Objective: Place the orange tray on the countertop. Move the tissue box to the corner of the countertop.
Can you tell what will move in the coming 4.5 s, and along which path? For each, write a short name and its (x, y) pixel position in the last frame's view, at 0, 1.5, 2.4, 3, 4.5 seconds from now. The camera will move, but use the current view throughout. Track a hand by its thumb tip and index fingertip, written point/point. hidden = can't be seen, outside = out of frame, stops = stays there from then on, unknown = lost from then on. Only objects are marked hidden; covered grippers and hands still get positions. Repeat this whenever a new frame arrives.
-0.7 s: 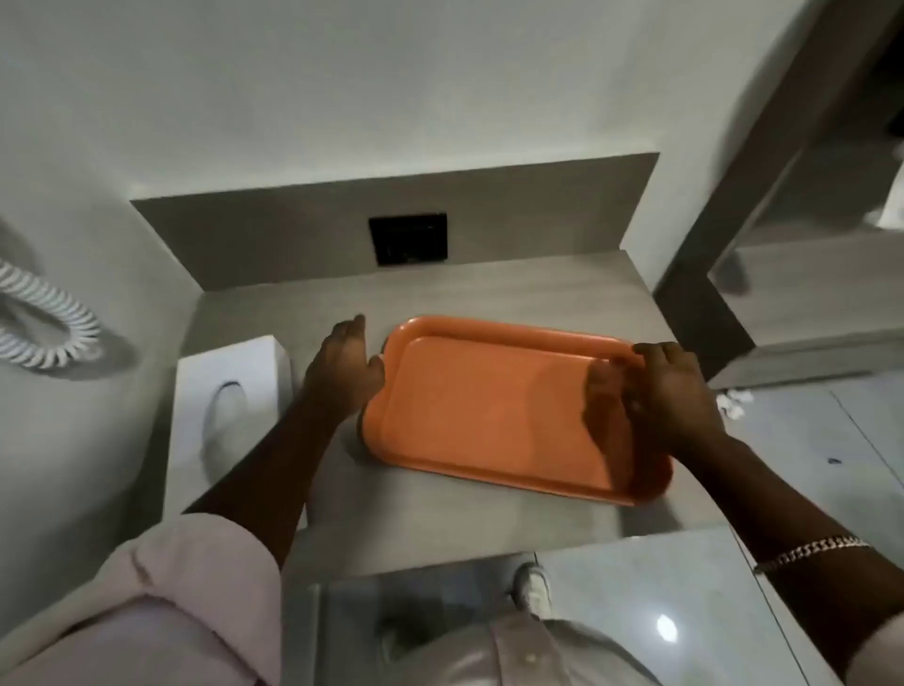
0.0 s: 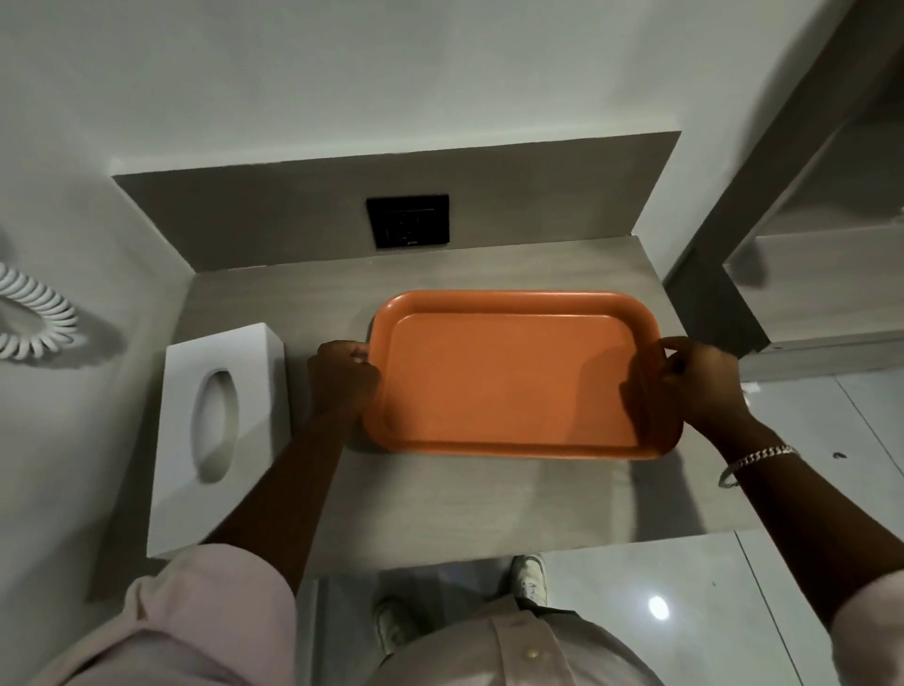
orange plastic tray: (517, 375) (495, 346) (487, 309) (492, 294) (492, 294)
white tissue box: (219, 429) (219, 429) (219, 429) (219, 429) (171, 389)
left hand: (361, 370)/(369, 352) (476, 460)/(457, 403) (444, 398)/(417, 343) (290, 421)/(202, 405) (247, 445)/(190, 410)
right hand: (667, 368)/(656, 351) (524, 454)/(543, 393) (498, 401)/(518, 342) (352, 470)/(338, 403) (265, 442)/(240, 381)

